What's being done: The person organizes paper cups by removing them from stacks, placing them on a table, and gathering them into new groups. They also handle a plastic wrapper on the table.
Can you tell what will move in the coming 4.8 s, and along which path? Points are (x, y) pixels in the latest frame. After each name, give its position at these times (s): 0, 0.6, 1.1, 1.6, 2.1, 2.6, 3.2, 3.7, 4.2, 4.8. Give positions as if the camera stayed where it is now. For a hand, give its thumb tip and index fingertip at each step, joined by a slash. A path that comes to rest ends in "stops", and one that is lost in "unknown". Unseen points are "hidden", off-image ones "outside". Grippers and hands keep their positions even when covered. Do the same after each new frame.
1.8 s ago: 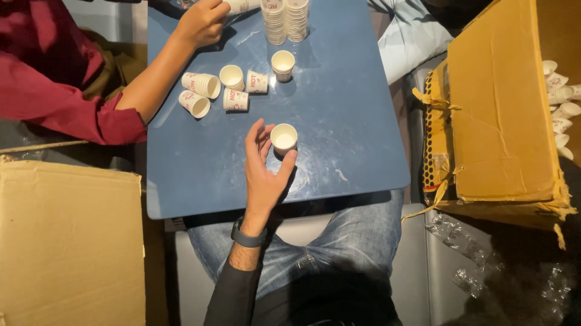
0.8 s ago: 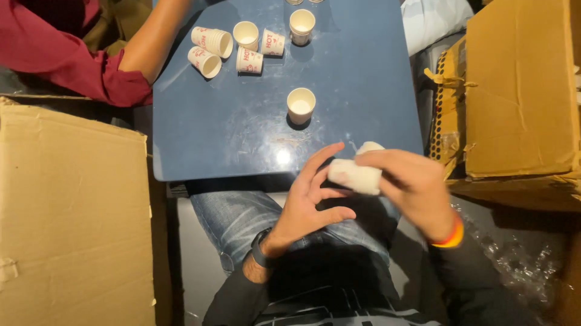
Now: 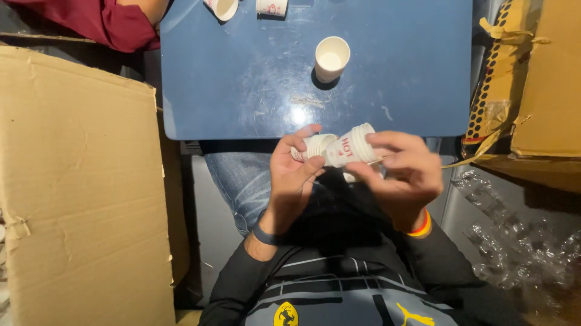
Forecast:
short stack of white paper cups: (314, 149) (335, 164) (336, 169) (347, 174) (446, 133) (427, 134) (341, 179) (326, 173) (320, 177) (317, 175)
few nested white paper cups: (352, 176) (375, 171) (375, 158) hidden hidden hidden hidden hidden hidden hidden
left hand: (320, 160)/(305, 144) (320, 167)/(319, 147) (334, 173)/(332, 155) (332, 179)/(331, 147) (362, 166)/(355, 161) (369, 178)/(363, 176) (342, 195)/(351, 166) (329, 181)/(339, 161) (316, 182)/(336, 159) (314, 176)/(335, 156)
right hand: (349, 160)/(382, 146) (373, 179)/(387, 172) (368, 179)/(392, 184) (339, 179)/(360, 150) (420, 139)/(459, 118) (401, 143)/(442, 121) (337, 208)/(337, 159) (341, 183)/(330, 160) (342, 81)/(363, 27) (356, 142)/(356, 132)

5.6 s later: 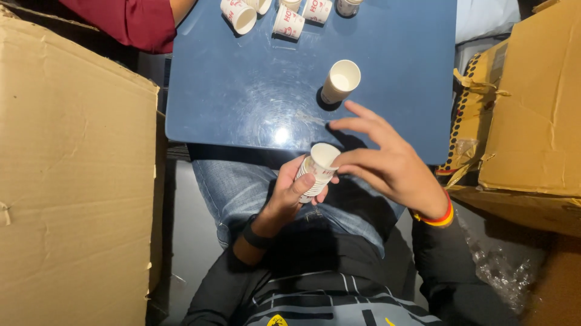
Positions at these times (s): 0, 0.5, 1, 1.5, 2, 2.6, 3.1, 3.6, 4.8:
tall stack of white paper cups: (341, 81) (341, 81) (341, 81) (341, 81) (341, 81) (341, 81) (341, 81) (341, 81) (330, 86)
short stack of white paper cups: (313, 178) (313, 179) (314, 181) (316, 179) (316, 179) (315, 172) (310, 162) (288, 157) (332, 120)
left hand: (310, 174)/(331, 162) (310, 173)/(334, 158) (314, 177)/(334, 159) (311, 177)/(335, 156) (310, 180)/(332, 161) (309, 170)/(327, 142) (309, 160)/(318, 130) (286, 146)/(269, 113) (350, 121)/(338, 83)
right hand: (344, 170)/(341, 159) (351, 115)/(360, 92) (369, 120)/(371, 113) (332, 177)/(331, 158) (346, 172)/(345, 161) (335, 148)/(337, 119) (327, 169)/(326, 155) (375, 95)/(382, 84) (333, 116)/(341, 84)

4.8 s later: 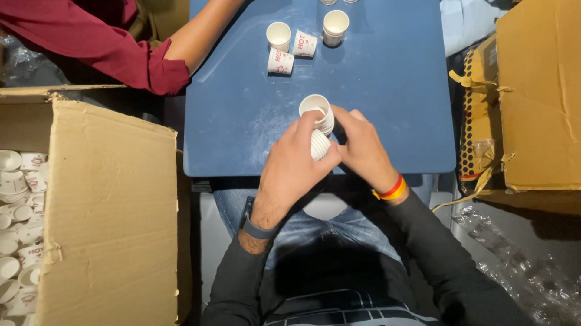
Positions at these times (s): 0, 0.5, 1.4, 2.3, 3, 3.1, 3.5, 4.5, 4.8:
short stack of white paper cups: (317, 145) (304, 164) (299, 185) (308, 179) (308, 182) (309, 181) (308, 179) (297, 182) (299, 180)
left hand: (334, 144)/(317, 112) (319, 169)/(293, 123) (303, 189)/(308, 159) (299, 193)/(305, 162) (302, 188)/(309, 164) (303, 186)/(311, 164) (303, 181)/(312, 163) (284, 185)/(303, 155) (286, 188)/(304, 152)
right hand: (323, 138)/(325, 109) (339, 138)/(366, 93) (352, 118)/(344, 111) (329, 180)/(322, 173) (345, 126)/(335, 117) (333, 126)/(329, 114) (328, 166)/(329, 147) (319, 163)/(314, 139) (314, 188)/(309, 175)

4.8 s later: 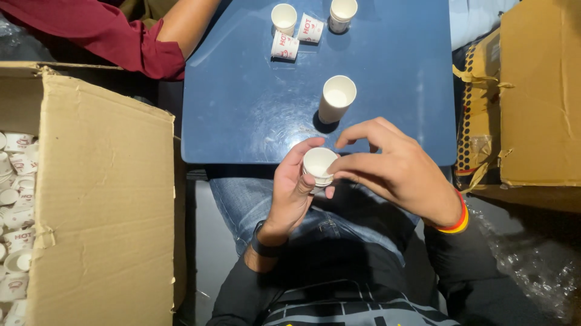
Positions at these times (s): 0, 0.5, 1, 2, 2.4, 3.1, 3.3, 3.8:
tall stack of white paper cups: (336, 99) (336, 99) (336, 99) (336, 99) (348, 91) (344, 89) (340, 88) (345, 89)
short stack of white paper cups: (319, 168) (317, 163) (327, 158) (322, 102) hidden hidden hidden hidden
clear plastic sleeve: hidden hidden hidden hidden hidden (487, 220) (503, 222) (371, 201)
left hand: (307, 177)/(322, 139) (307, 166)/(323, 134) (320, 170)/(322, 133) (329, 127)/(283, 85) (357, 101)/(333, 58) (356, 109)/(338, 74) (353, 109)/(334, 76) (361, 211)/(351, 165)
right hand: (340, 178)/(336, 164) (353, 103)/(352, 81) (340, 179)/(336, 163) (347, 126)/(358, 84) (473, 174)/(492, 158) (484, 243)/(492, 249) (510, 249)/(521, 255) (380, 227)/(397, 211)

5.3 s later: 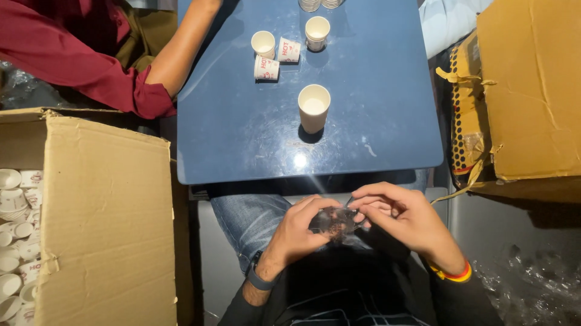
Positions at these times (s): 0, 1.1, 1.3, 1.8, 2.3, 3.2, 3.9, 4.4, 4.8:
tall stack of white paper cups: (313, 108) (313, 108) (313, 108) (316, 108) (376, 153) (299, 188) (292, 198) (293, 200) (298, 202)
clear plastic sleeve: (334, 222) (346, 244) (354, 269) (300, 205) (306, 196) (294, 209) (288, 204) (301, 193) (303, 194)
left hand: (341, 230)/(339, 204) (362, 235)/(340, 207) (370, 254)/(354, 223) (324, 209)/(304, 186) (326, 201)/(304, 173) (326, 209)/(304, 180) (322, 203)/(301, 179) (324, 204)/(302, 186) (326, 218)/(296, 174)
right hand: (365, 210)/(356, 193) (414, 182)/(444, 169) (401, 168)/(431, 149) (307, 138)/(336, 77) (345, 185)/(410, 112) (307, 219)/(317, 156) (305, 226)/(298, 196) (303, 223)/(303, 207) (314, 217)/(305, 209)

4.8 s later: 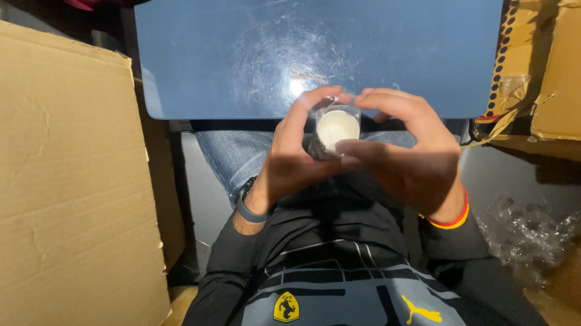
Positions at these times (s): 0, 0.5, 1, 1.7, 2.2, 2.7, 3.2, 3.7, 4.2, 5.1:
tall stack of white paper cups: (336, 132) (333, 132) (340, 148) (340, 156) (349, 138) (352, 140) (339, 132) (347, 103) (399, 37) outside
clear plastic sleeve: (335, 122) (337, 123) (340, 141) (341, 146) (350, 133) (347, 137) (333, 130) (339, 103) (382, 39) outside
left hand: (356, 156)/(329, 93) (331, 139)/(313, 79) (335, 134)/(333, 128) (345, 138)/(345, 138) (355, 143)/(355, 121) (340, 132)/(345, 123) (322, 124)/(328, 116) (349, 121)/(338, 99) (334, 107)/(317, 50) (332, 105)/(329, 90)
right hand: (345, 153)/(339, 143) (356, 143)/(356, 128) (358, 129)/(362, 125) (351, 140)/(351, 117) (371, 131)/(372, 127) (363, 144)/(368, 135) (324, 162)/(333, 129) (335, 133)/(353, 94) (360, 69)/(386, 35) outside

